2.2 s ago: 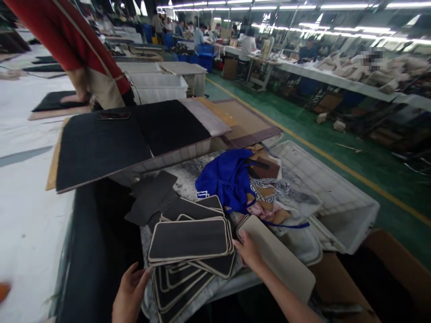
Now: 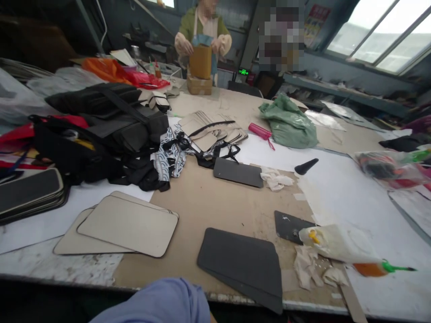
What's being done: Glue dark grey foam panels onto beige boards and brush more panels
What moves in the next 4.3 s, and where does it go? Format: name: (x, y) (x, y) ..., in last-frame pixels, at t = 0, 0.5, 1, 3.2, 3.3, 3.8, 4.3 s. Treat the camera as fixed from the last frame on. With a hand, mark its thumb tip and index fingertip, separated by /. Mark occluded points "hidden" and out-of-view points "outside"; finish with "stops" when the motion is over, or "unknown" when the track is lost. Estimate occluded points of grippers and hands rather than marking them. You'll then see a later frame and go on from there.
stack of beige boards: hidden (238, 230) (220, 199) (213, 198) (213, 198) (213, 198) hidden
pair of beige boards: (125, 225) (125, 225) (125, 225) (100, 225) (97, 238) (114, 239) (220, 196)

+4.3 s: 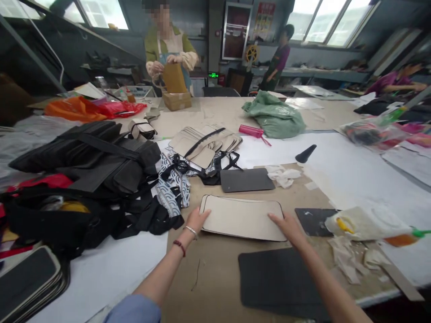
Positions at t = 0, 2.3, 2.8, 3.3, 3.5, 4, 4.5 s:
yellow-handled glue brush: (344, 225) (399, 244) (367, 268) (327, 298) (305, 314) (258, 283) (337, 278)

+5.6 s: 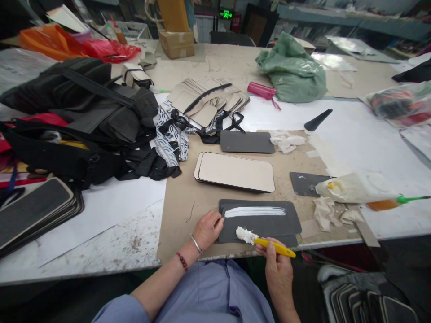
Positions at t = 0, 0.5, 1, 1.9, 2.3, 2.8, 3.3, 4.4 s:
yellow-handled glue brush: (265, 243) (263, 243) (287, 242) (286, 222) (247, 221) (246, 237) (310, 227) (321, 235)
dark grey foam panel: (260, 218) (259, 218) (259, 221) (259, 220) (259, 222) stops
left hand: (221, 219)/(220, 224) (220, 221)/(221, 225) (218, 221)/(219, 227) (218, 224)/(217, 228) (221, 228)/(219, 227) stops
right hand: (270, 244)/(268, 240) (271, 244)/(268, 241) (291, 241)/(287, 239) (292, 221)/(287, 218) (249, 219)/(247, 216) (253, 236)/(251, 234) (312, 223)/(307, 224) (326, 234)/(320, 234)

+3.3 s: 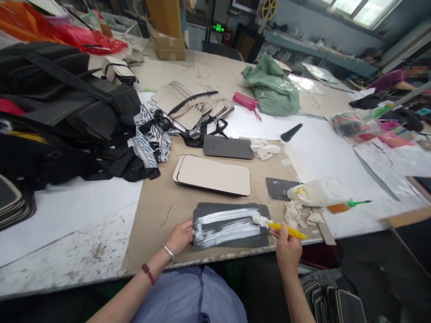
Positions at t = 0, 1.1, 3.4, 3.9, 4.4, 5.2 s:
yellow-handled glue brush: (278, 227) (287, 235) hidden hidden (251, 229) (258, 224)
dark grey foam panel: (230, 228) (230, 226) (183, 226) (68, 215) (75, 218) (75, 218)
left hand: (198, 233)/(198, 232) (199, 232)/(199, 231) (132, 238)/(137, 235) (44, 265)/(35, 260) unknown
right hand: (279, 224)/(276, 225) (290, 233)/(287, 234) unknown

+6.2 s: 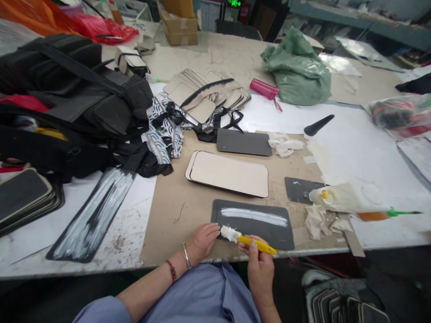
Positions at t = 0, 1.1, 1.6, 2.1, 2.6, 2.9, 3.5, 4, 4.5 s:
yellow-handled glue brush: (247, 240) (255, 237) (243, 242) (316, 250) (299, 238) (303, 245) (270, 241) stops
left hand: (214, 237)/(222, 234) (213, 238)/(220, 236) (214, 238)/(219, 237) (218, 238)/(221, 239) (218, 238)/(222, 237) (217, 238)/(222, 233) (219, 231)/(220, 230) (217, 239)/(220, 229) (220, 245)/(222, 235)
right hand: (255, 242)/(252, 240) (257, 243)/(254, 235) (247, 250)/(244, 241) (317, 254)/(314, 249) (299, 243)/(294, 233) (300, 253)/(297, 243) (272, 247)/(267, 240) (268, 247)/(265, 240) (268, 247)/(264, 239)

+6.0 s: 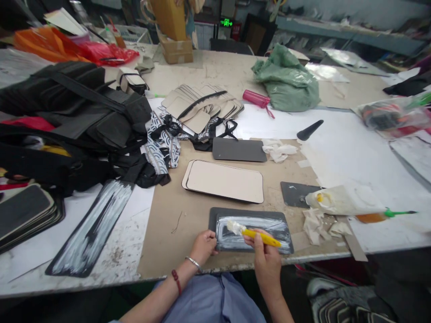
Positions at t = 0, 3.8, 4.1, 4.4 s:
yellow-handled glue brush: (253, 234) hidden (254, 228) (242, 224)
dark grey foam panel: (253, 232) (138, 233) stops

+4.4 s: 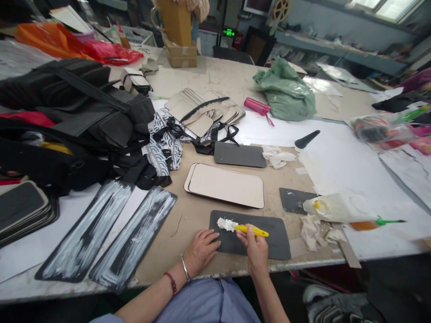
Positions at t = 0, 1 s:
yellow-handled glue brush: (242, 229) (259, 255)
right hand: (250, 226)/(247, 226) (268, 257)/(263, 253)

